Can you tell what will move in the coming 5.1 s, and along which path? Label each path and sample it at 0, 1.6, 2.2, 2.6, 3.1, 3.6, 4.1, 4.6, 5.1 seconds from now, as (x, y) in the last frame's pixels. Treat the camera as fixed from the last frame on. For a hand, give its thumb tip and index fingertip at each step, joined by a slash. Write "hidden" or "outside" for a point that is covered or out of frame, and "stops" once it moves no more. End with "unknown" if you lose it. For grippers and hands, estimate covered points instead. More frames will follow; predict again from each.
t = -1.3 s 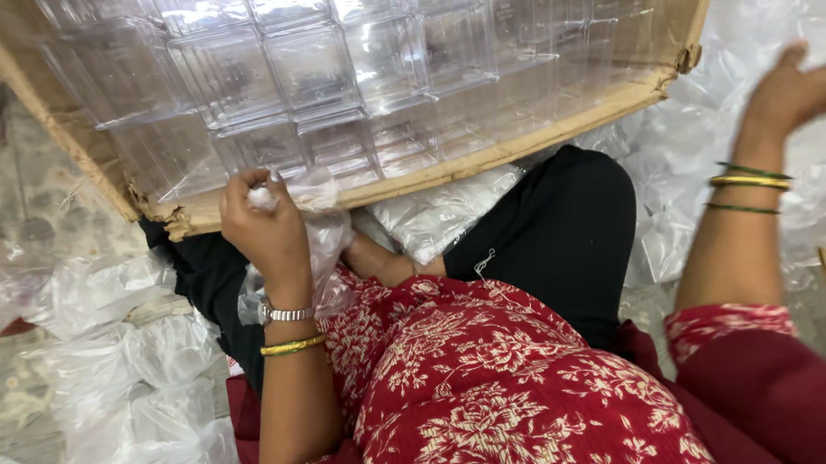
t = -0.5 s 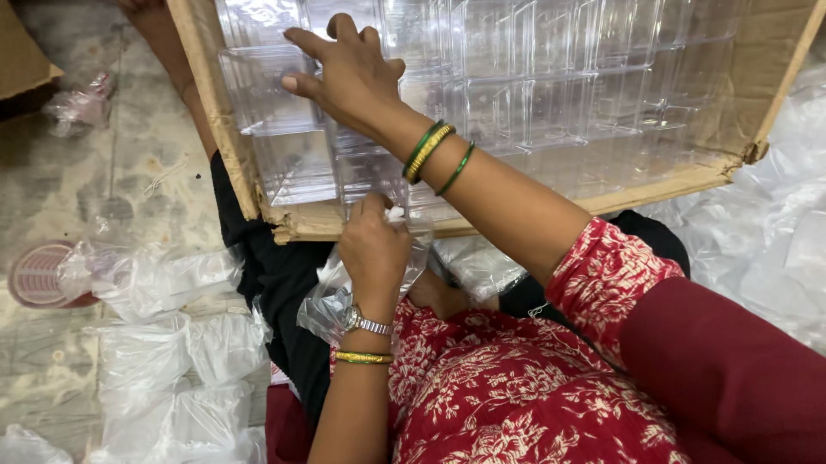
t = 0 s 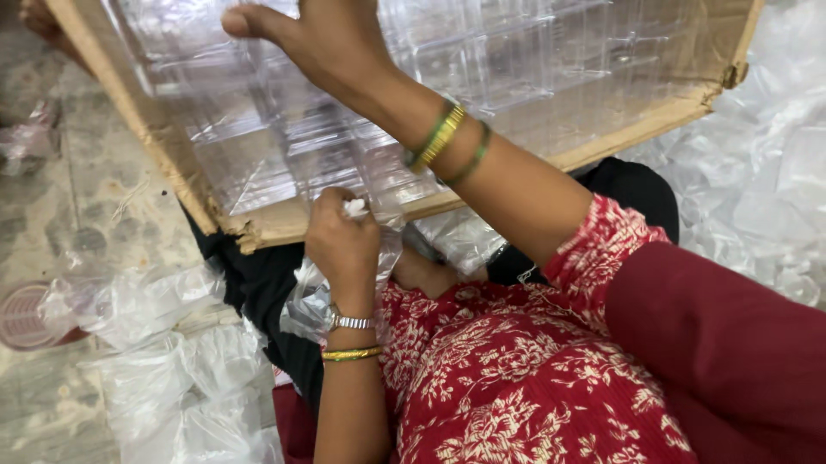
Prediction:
bunch of thin plastic bags: (338, 271) (353, 269) (354, 272) (356, 272) (362, 279) (517, 283) (521, 288) (516, 277) (522, 285)
left hand: (357, 211)/(350, 197) (358, 188)/(339, 203) (358, 191)/(336, 203) (359, 192)/(338, 199) (360, 203)/(342, 199) (496, 220)/(486, 190) (493, 220)/(485, 215) (494, 211)/(490, 216) (469, 189)/(473, 199)

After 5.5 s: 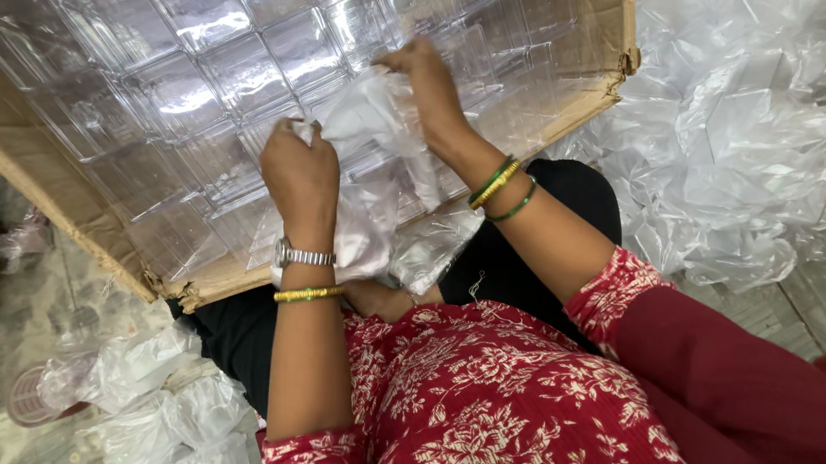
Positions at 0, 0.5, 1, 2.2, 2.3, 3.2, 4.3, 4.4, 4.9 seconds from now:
bunch of thin plastic bags: (355, 232) (406, 259) (449, 307) (435, 274) (426, 277) (425, 295) (469, 271) (460, 275) (447, 227)
thin clear plastic bag: (372, 119) (418, 104) (554, 280) hidden hidden hidden hidden hidden hidden
thin clear plastic bag: hidden hidden hidden hidden hidden hidden (458, 198) (482, 189) (507, 133)
clear plastic container: hidden (431, 104) (567, 289) hidden hidden hidden hidden hidden hidden
left hand: (316, 123)/(306, 124) (341, 157)/(363, 165) (472, 225)/(470, 226) (380, 226)/(410, 209) (365, 230)/(401, 207) (424, 243)/(414, 241) (481, 189)/(476, 186) (457, 173)/(464, 165) (474, 136)/(463, 140)
right hand: (385, 67)/(381, 62) (435, 118)/(438, 96) (548, 247)/(543, 248) (478, 227)/(477, 208) (431, 250)/(430, 232) (442, 227)/(448, 216) (553, 150)/(531, 159) (581, 137)/(561, 142) (523, 109)/(512, 86)

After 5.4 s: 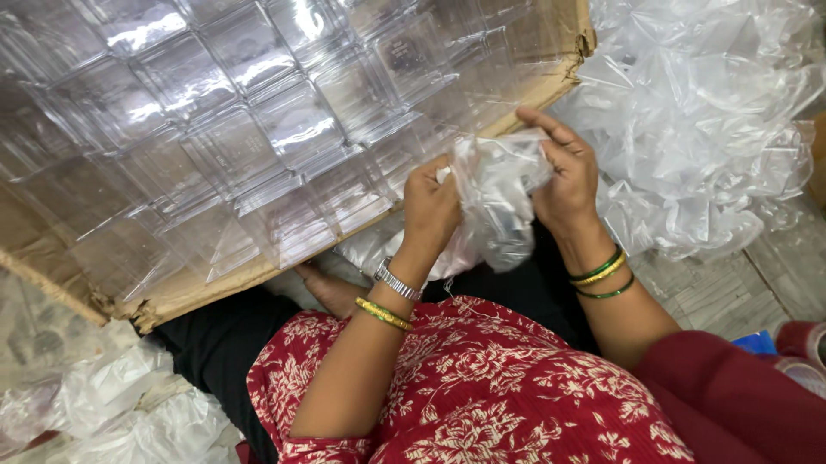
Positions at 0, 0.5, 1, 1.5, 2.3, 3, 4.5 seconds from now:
bunch of thin plastic bags: (445, 245) (426, 265) (417, 276) (408, 278) (407, 287) (410, 312) (419, 288)
thin clear plastic bag: (497, 193) (517, 274) (682, 134) hidden hidden hidden hidden
thin clear plastic bag: hidden hidden hidden hidden hidden (438, 284) (472, 240)
clear plastic container: (501, 193) (527, 277) (678, 134) hidden hidden hidden hidden
left hand: (470, 158)/(480, 160) (439, 187)/(445, 196) (430, 234)/(415, 203) (419, 228)/(416, 215) (393, 239)/(391, 237) (383, 246)/(378, 255) (405, 195)/(416, 198)
right hand: (539, 139)/(519, 111) (526, 208)/(504, 218) (658, 125)/(685, 109) (538, 159)/(536, 147) (429, 228)/(423, 220) (456, 201)/(464, 186) (464, 257)/(448, 211)

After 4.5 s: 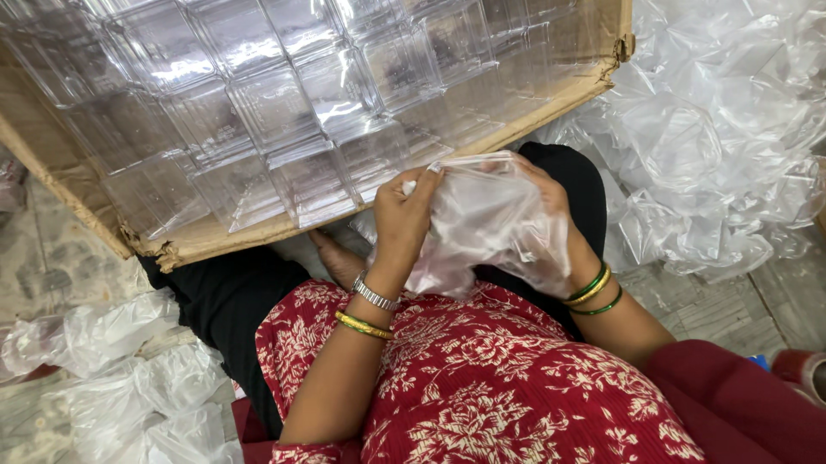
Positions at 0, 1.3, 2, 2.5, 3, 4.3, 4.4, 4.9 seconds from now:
bunch of thin plastic bags: (436, 264) (430, 260) (410, 268) (417, 267) (404, 281) (404, 271) (414, 274) (419, 246)
thin clear plastic bag: (497, 219) (668, 123) hidden hidden hidden hidden hidden hidden
thin clear plastic bag: hidden hidden hidden hidden (451, 241) (496, 299) (520, 264) (704, 153)
clear plastic container: (497, 213) (668, 123) hidden hidden hidden hidden hidden hidden
clear plastic container: hidden hidden hidden hidden hidden (496, 299) (524, 268) (704, 153)
left hand: (435, 172)/(444, 176) (448, 226)/(443, 213) (406, 220)/(396, 215) (400, 213)/(403, 215) (360, 213)/(357, 218) (409, 193)/(418, 207) (417, 201)/(417, 206) (411, 206)/(418, 199)
right hand: (491, 231)/(481, 185) (628, 139)/(684, 126) (444, 222)/(439, 211) (441, 207)/(435, 218) (456, 165)/(453, 156) (498, 259)/(477, 241) (536, 221)/(519, 206) (702, 154)/(724, 143)

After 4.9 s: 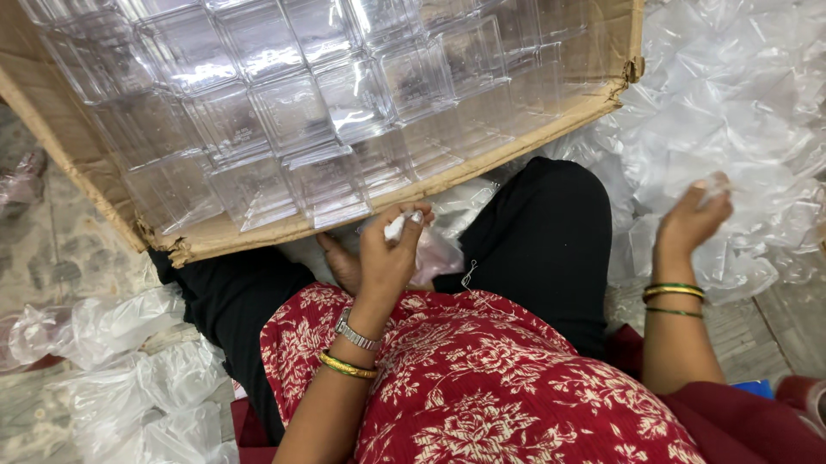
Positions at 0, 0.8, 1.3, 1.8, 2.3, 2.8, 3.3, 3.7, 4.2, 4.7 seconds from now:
bunch of thin plastic bags: (426, 253) (412, 258) (384, 288) (380, 320) (322, 258) (358, 276) (366, 283) (406, 282) (412, 294) (229, 271)
thin clear plastic bag: hidden hidden hidden (309, 301) (286, 185) (336, 205) (449, 322) (674, 147) (682, 126) hidden
clear plastic container: hidden hidden (326, 186) (326, 186) (336, 183) (349, 200) (455, 319) (668, 147) (678, 118) hidden
left hand: (420, 213)/(427, 207) (425, 228)/(417, 220) (374, 245)/(364, 244) (338, 271)/(343, 264) (300, 201)/(286, 193) (316, 200)/(313, 188) (387, 216)/(393, 232) (406, 246)/(388, 224) (406, 258)/(410, 239) (280, 210)/(265, 188)
right hand: (707, 175)/(729, 166) (432, 253)/(431, 234) (394, 243)/(392, 233) (384, 211)/(381, 230) (353, 159)/(345, 129) (383, 173)/(368, 149) (444, 244)/(422, 252) (720, 152)/(701, 148) (717, 153)/(711, 159) (595, 75)/(599, 58)

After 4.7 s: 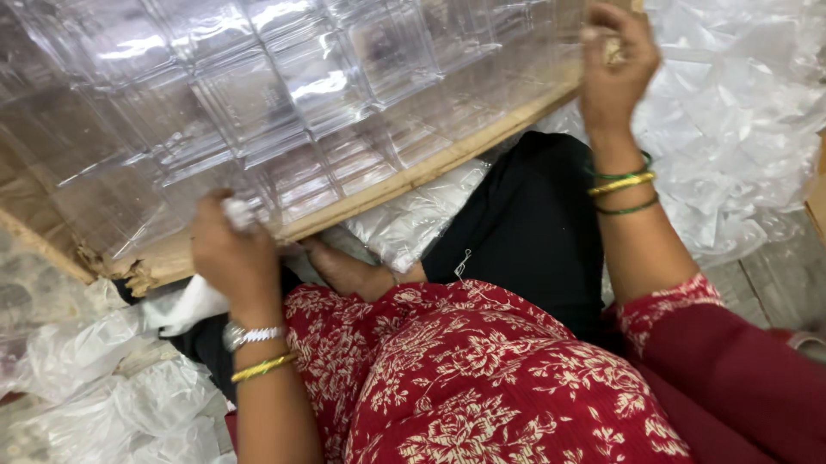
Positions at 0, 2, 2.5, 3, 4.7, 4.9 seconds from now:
left hand: (250, 217)/(229, 195) (277, 220)/(274, 215) (284, 223)/(276, 215) (281, 222)/(258, 217) (284, 221)/(275, 214) (306, 223)/(271, 211)

